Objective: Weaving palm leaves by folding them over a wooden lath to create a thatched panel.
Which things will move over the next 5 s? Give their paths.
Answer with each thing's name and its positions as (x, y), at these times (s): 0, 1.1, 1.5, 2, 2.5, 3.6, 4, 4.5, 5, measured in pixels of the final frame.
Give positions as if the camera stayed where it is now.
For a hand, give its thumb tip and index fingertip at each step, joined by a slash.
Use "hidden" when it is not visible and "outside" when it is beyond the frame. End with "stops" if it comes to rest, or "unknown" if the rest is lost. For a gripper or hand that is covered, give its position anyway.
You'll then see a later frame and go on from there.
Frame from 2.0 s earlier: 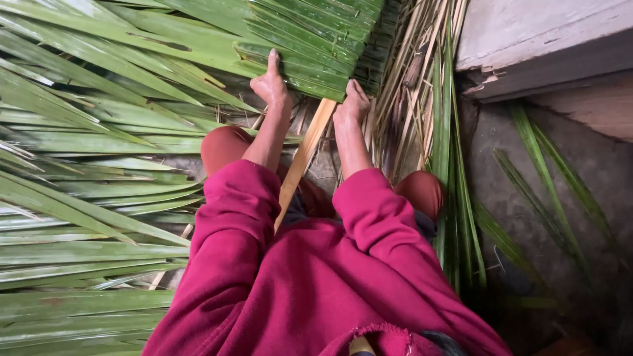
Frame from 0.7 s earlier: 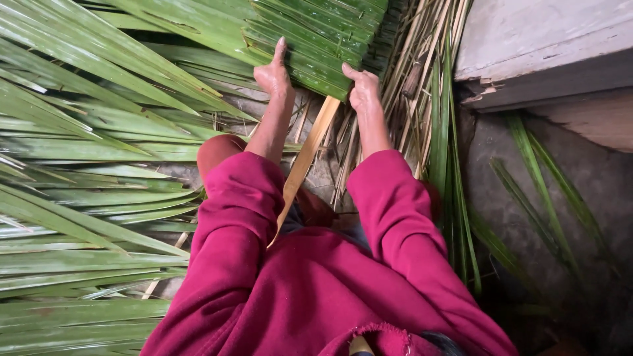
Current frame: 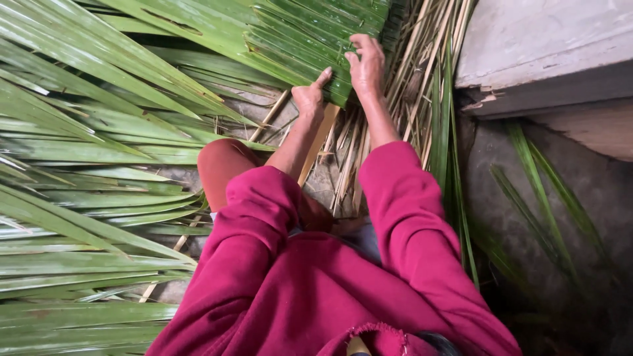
green palm-leaf thatch panel on a wooden lath: (309, 42) (307, 41) (308, 41) (309, 42) (311, 41) (315, 28) stops
left hand: (327, 71)/(323, 87) (326, 70)/(320, 89) (325, 72)/(322, 84) (325, 70)/(323, 82) (326, 71)/(324, 79) (332, 60)/(330, 63) (334, 62)/(322, 66) stops
right hand: (350, 55)/(352, 38) (353, 57)/(351, 54) (348, 63)/(346, 59) (348, 62)/(345, 59) (347, 63)/(345, 62) (355, 79)/(351, 68) (342, 102)/(346, 89) (335, 101)/(343, 88) (360, 78)/(351, 86)

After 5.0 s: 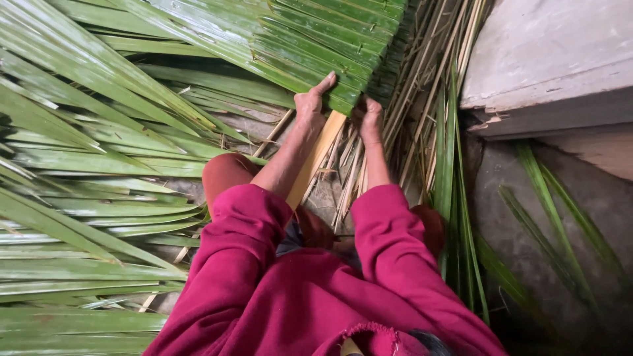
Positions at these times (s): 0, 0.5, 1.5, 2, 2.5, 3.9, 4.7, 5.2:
left hand: (335, 76)/(325, 83) (335, 78)/(324, 84) (332, 82)/(321, 87) (332, 84)/(322, 87) (332, 84)/(321, 86) (331, 90)/(320, 93) (319, 118)/(312, 115) (318, 101)/(330, 74)
right hand: (361, 92)/(353, 99) (354, 100)/(350, 101) (343, 105)/(345, 99) (345, 110)/(345, 100) (344, 103)/(344, 97) (331, 97)/(331, 99) (327, 103)/(333, 101) (332, 109)/(339, 89)

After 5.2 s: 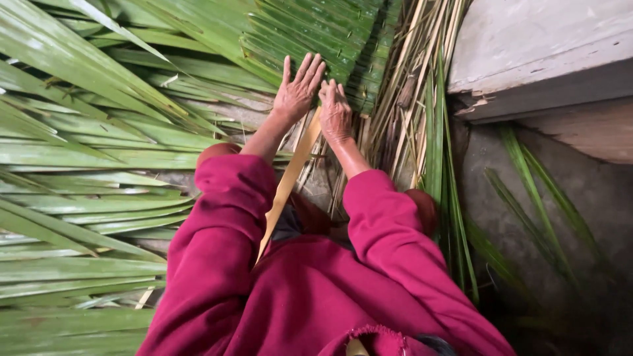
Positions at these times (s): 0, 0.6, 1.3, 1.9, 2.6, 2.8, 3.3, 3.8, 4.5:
long green palm leaf: (435, 138) (435, 138) (435, 138) (435, 138) (435, 138) (435, 138) (462, 147) (461, 154) (467, 152)
left hand: (311, 91)/(323, 63) (317, 92)/(326, 64) (327, 100)/(324, 61) (315, 93)/(327, 59) (308, 86)/(324, 61) (289, 98)/(312, 64) (282, 121)/(278, 98) (278, 122)/(272, 99) (276, 120)/(273, 99)
right hand: (325, 99)/(333, 78) (319, 101)/(320, 98) (311, 108)/(313, 108) (311, 110)/(316, 106) (404, 147)/(408, 138) (420, 154)/(419, 151) (439, 137)/(438, 134) (424, 118)/(433, 117) (435, 118)/(434, 117)

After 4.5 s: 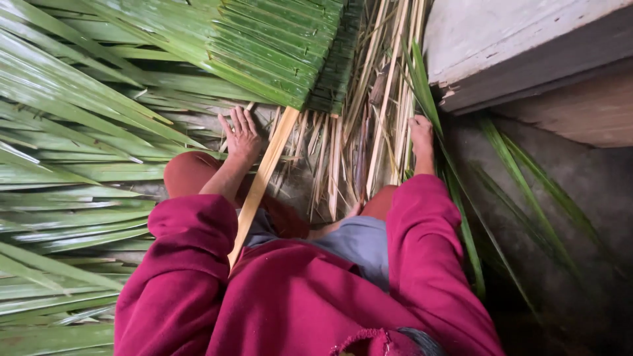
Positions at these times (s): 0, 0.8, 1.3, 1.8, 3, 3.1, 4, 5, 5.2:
thin pale stitching strip: hidden hidden hidden hidden (385, 99) (384, 97) (347, 125) (337, 194) (315, 190)
long green palm leaf: (442, 148) (469, 184) (437, 153) (451, 164) stops
left hand: (250, 132)/(246, 112) (254, 133)/(246, 112) (256, 129)/(247, 109) (256, 133)/(247, 110) (252, 137)/(249, 112) (252, 136)/(249, 112) (343, 189)/(339, 193) (369, 121)/(365, 127) (355, 143)/(359, 140)
right hand: (412, 118)/(412, 116) (414, 107)/(422, 112) (400, 104)/(404, 104) (396, 103)/(397, 106) (386, 95)/(384, 86) (384, 93)/(382, 83) (356, 112)/(363, 104) (352, 168)/(337, 164) (365, 152)/(362, 135)

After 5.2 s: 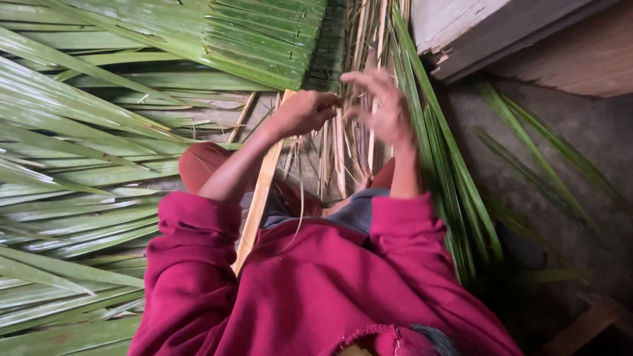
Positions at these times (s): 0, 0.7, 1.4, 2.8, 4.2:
green palm-leaf thatch panel on a wooden lath: (263, 38) (263, 38) (263, 38) (263, 38) (246, 34)
thin pale stitching strip: (300, 163) (370, 79) (334, 71) (327, 23) (300, 11)
left hand: (335, 110)/(339, 107) (348, 24)/outside (324, 113)/(324, 108) (256, 82)/(265, 88) (269, 71)/(265, 80)
right hand: (341, 116)/(338, 99) (374, 71)/(367, 73) (340, 86)/(336, 85) (313, 37)/(313, 33) (291, 38)/(295, 37)

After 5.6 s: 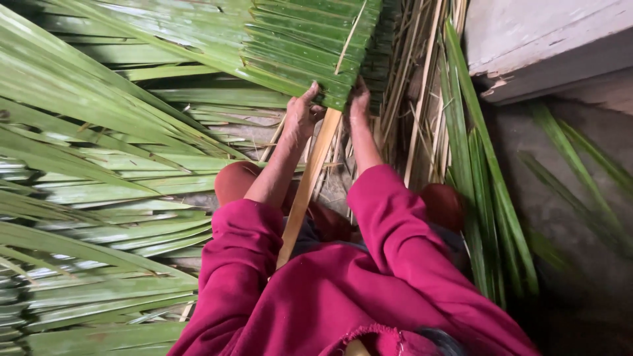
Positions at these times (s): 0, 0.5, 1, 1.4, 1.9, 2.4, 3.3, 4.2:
green palm-leaf thatch panel on a wooden lath: (305, 47) (309, 46) (308, 44) (308, 47) (300, 50) (301, 56) (292, 56) (298, 56)
thin pale stitching strip: (351, 35) (340, 37) (340, 37) (340, 37) (340, 37) (340, 37) (340, 37) (336, 33)
left hand: (314, 84)/(306, 94) (314, 82)/(312, 91) (312, 87)/(313, 88) (314, 85)/(307, 92) (309, 86)/(299, 97) (310, 103)/(303, 118) stops
right hand: (348, 85)/(349, 71) (342, 138)/(343, 129) (349, 102)/(350, 98) (340, 96)/(333, 91) (333, 94)/(337, 81) (316, 115)/(320, 115) (421, 23)/(412, 24) (329, 58)/(327, 58)

